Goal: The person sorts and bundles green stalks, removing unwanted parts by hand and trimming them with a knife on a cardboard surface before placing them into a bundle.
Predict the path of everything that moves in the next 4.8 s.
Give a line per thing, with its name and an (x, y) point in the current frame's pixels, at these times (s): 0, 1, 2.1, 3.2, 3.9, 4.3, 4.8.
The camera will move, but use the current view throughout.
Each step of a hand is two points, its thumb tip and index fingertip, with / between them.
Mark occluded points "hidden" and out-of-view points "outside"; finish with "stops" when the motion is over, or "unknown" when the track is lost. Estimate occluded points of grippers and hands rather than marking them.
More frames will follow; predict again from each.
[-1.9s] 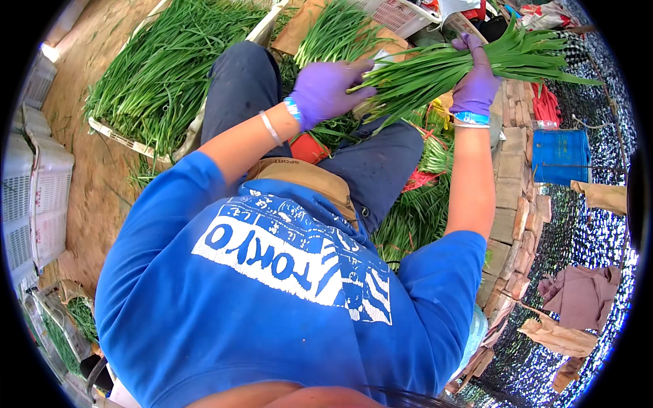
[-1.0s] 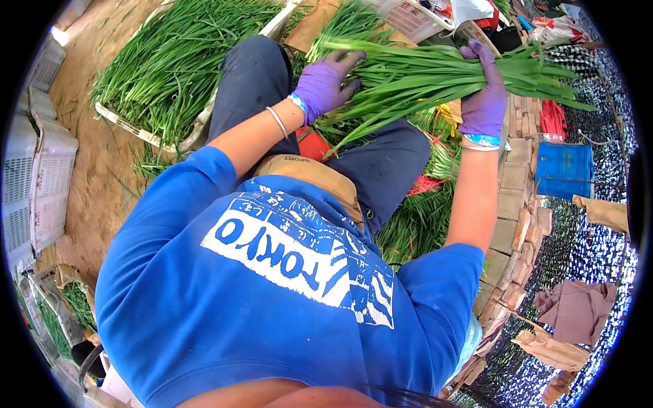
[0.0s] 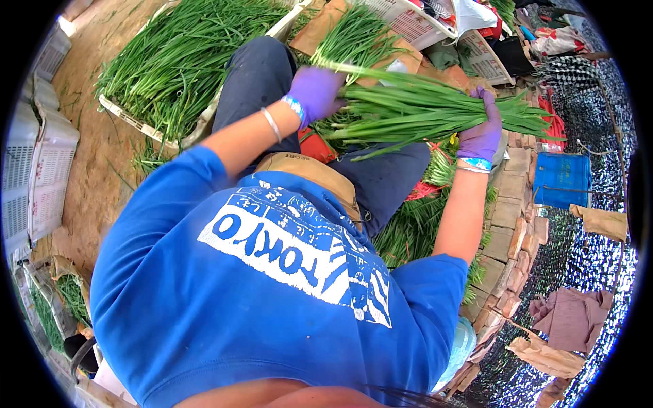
bunch of green stalks: (418, 108) (410, 108) (399, 127) (415, 165) (410, 135) (407, 138) (404, 139)
left hand: (343, 106)/(343, 77) (364, 126)/(372, 98) (350, 108)/(368, 118) (376, 131)/(404, 125) (359, 69)/(386, 91) (364, 86)/(384, 97) (305, 48)/(380, 85)
right hand: (488, 95)/(482, 89) (489, 94)/(481, 85) (479, 144)/(472, 135) (507, 179)/(502, 172) (481, 162)/(477, 156) stops

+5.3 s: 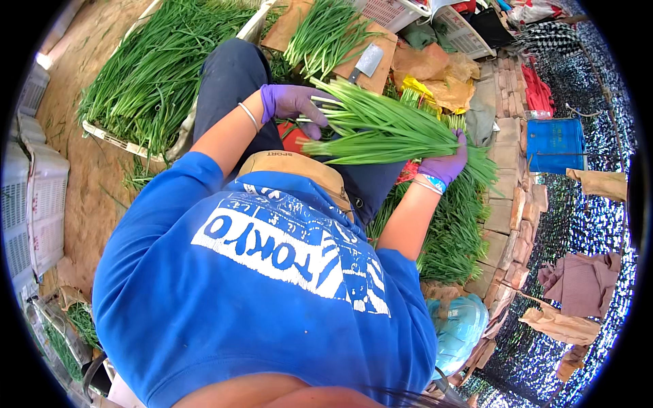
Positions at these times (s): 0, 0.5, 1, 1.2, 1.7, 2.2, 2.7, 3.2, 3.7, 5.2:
bunch of green stalks: (390, 126) (391, 133) (388, 152) (388, 157) (386, 159) (385, 159) (379, 159) (379, 155) (378, 155) (373, 150)
left hand: (328, 116)/(344, 106) (368, 48)/(387, 58) (384, 43)/(403, 49) (368, 67)/(373, 69) (351, 146)/(376, 123) (367, 141)/(389, 128) (349, 128)/(388, 127) (356, 136)/(344, 126) (346, 148)/(344, 134) (320, 131)/(327, 123)
right hand: (464, 135)/(460, 131) (460, 133)/(455, 127) (451, 172)/(447, 166) (433, 191)/(428, 178) (433, 189)/(430, 183) (435, 190)/(433, 184) (435, 186)/(432, 181) (433, 186)/(431, 182) (435, 187)/(432, 183) (424, 181)/(418, 166)

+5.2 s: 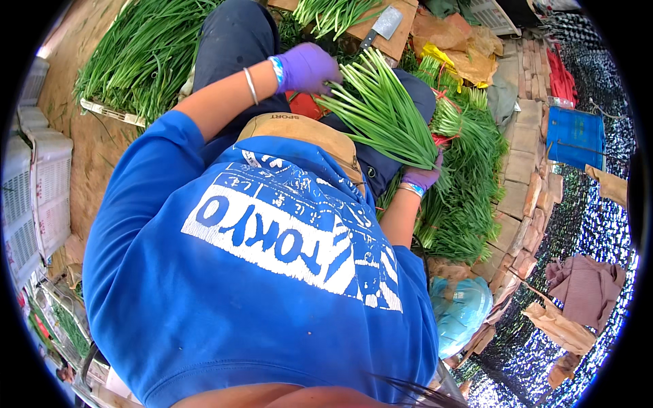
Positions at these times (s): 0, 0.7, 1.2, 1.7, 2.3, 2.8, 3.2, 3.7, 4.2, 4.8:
left hand: (332, 93)/(340, 85) (339, 79)/(339, 75) (316, 43)/(321, 51) (299, 29)/(299, 10) (351, 117)/(358, 120) (287, 29)/(304, 23) (305, 39)/(328, 24) (327, 86)/(332, 79) outside outside
right hand: (441, 153)/(436, 137) (439, 148)/(433, 134) (433, 148)/(428, 136) (432, 155)/(428, 141) (433, 156)/(429, 142) (432, 156)/(427, 141) (434, 155)/(429, 141) (435, 156)/(430, 141) (421, 129)/(412, 117) (432, 159)/(425, 144)

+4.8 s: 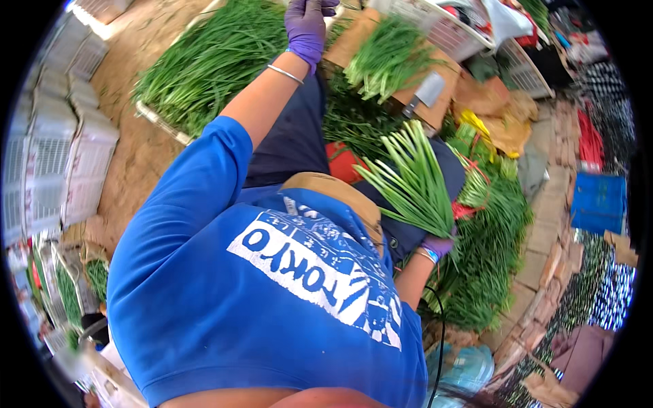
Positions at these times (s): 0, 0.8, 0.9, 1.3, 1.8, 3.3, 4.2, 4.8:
bunch of green stalks: (416, 186) (409, 194) (407, 196) (408, 201) (406, 190) (410, 191) (426, 79) (361, 88)
left hand: outside (362, 96)/(361, 96) (362, 98)/(361, 99) (358, 102)/(361, 100) (347, 119)/(345, 115) (399, 94)/(390, 90) (455, 45)/(458, 27) (347, 22)/(364, 21)
right hand: (456, 228)/(452, 213) (453, 231)/(447, 218) (453, 234)/(447, 221) (453, 236)/(448, 223) (453, 227)/(447, 217) (462, 225)/(459, 218) outside (399, 123)/(420, 90)

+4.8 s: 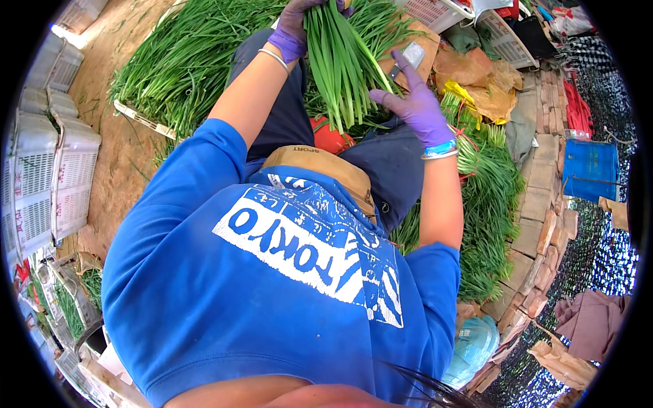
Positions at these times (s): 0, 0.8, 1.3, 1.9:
bunch of green stalks: (339, 59) (327, 67) (327, 70) (335, 75)
left hand: outside (291, 6)/(305, 0) (290, 13)/(305, 9) (303, 5)/outside
right hand: (381, 90)/(401, 57) (376, 110)/(376, 97) (377, 104)/(376, 93) (412, 101)/(405, 74)

